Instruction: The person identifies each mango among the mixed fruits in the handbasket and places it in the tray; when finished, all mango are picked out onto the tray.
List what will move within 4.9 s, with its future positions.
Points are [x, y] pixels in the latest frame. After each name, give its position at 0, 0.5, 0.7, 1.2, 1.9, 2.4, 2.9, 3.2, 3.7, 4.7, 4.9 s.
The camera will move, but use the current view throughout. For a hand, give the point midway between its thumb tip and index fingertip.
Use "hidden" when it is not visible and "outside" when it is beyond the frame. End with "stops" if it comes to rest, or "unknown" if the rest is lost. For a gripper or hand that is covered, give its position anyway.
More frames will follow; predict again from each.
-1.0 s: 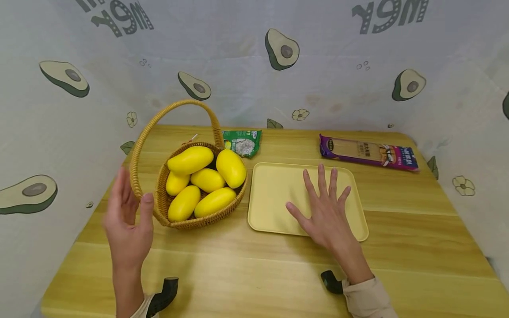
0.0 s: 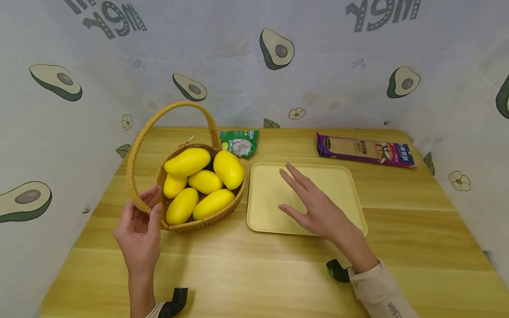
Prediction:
yellow mango: [228, 169] [228, 169] [228, 169] [228, 169] [228, 169] [228, 169] [228, 169] [227, 170] [229, 174] [252, 171] [264, 172]
right hand: [291, 189] [260, 177] [244, 171] [212, 158] [202, 158] [201, 155] [216, 157] [226, 164] [236, 169] [259, 170] [269, 167]

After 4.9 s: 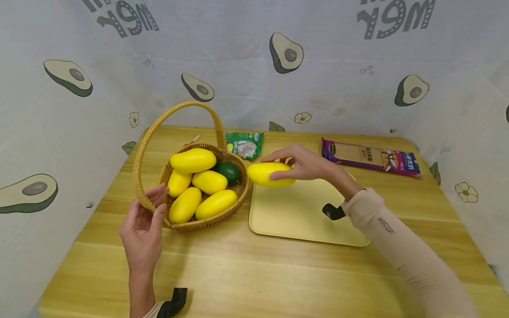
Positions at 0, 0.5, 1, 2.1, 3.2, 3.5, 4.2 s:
yellow mango: [270, 174] [284, 177] [278, 176] [275, 173] stops
right hand: [275, 170] [287, 175] [281, 173] [276, 169] [254, 159] [226, 155] [193, 152]

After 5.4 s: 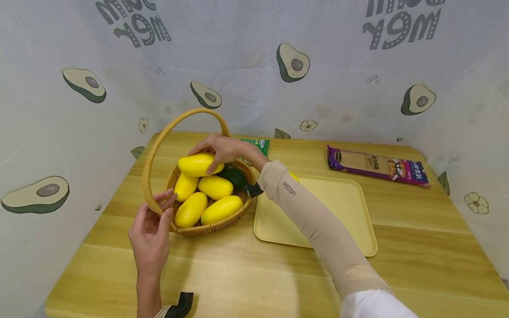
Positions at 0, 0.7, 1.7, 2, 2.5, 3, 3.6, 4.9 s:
yellow mango: [200, 164] [222, 175] [277, 194] [279, 198] [280, 200] stops
right hand: [205, 164] [230, 177] [288, 197] [290, 200] [292, 202] [294, 201] [295, 203] [268, 193]

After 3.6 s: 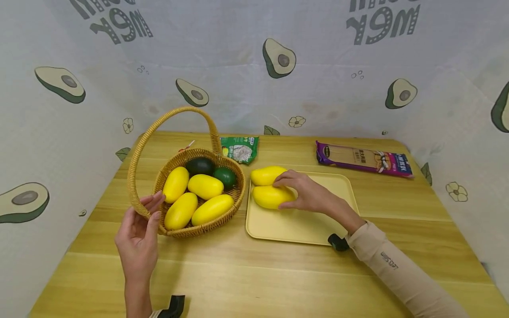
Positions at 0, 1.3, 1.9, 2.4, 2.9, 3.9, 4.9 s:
yellow mango: [176, 185] [176, 185] [176, 185] [176, 185] [172, 184] [173, 181] [218, 174]
right hand: [285, 199] [258, 191] [197, 180] [182, 175] [180, 177] [184, 177] [230, 173]

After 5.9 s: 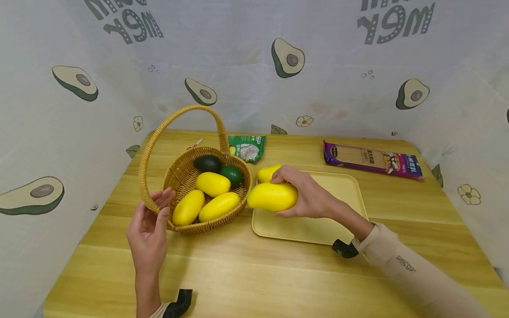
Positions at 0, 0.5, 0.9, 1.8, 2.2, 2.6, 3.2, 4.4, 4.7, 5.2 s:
yellow mango: [273, 196] [276, 211] [277, 218] [277, 220] [277, 219] [276, 218] [277, 219] [279, 223] stops
right hand: [283, 203] [285, 214] [286, 221] [287, 224] [288, 224] [287, 223] [288, 223] [268, 209] [237, 212] [205, 205]

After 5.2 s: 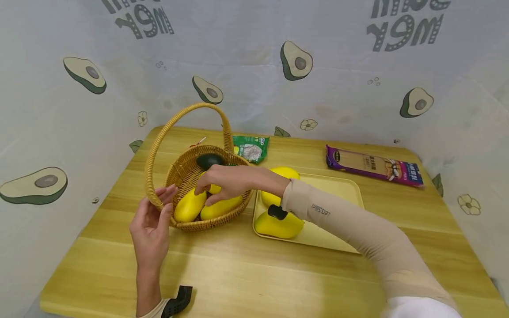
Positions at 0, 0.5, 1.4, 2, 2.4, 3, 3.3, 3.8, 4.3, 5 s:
yellow mango: [190, 205] [190, 205] [190, 205] [191, 198] [213, 185] [282, 177] [308, 176] [322, 177] [327, 180] [327, 180]
right hand: [209, 202] [193, 195] [194, 202] [196, 195] [218, 183] [289, 177] [318, 177] [332, 178] [337, 181] [338, 180]

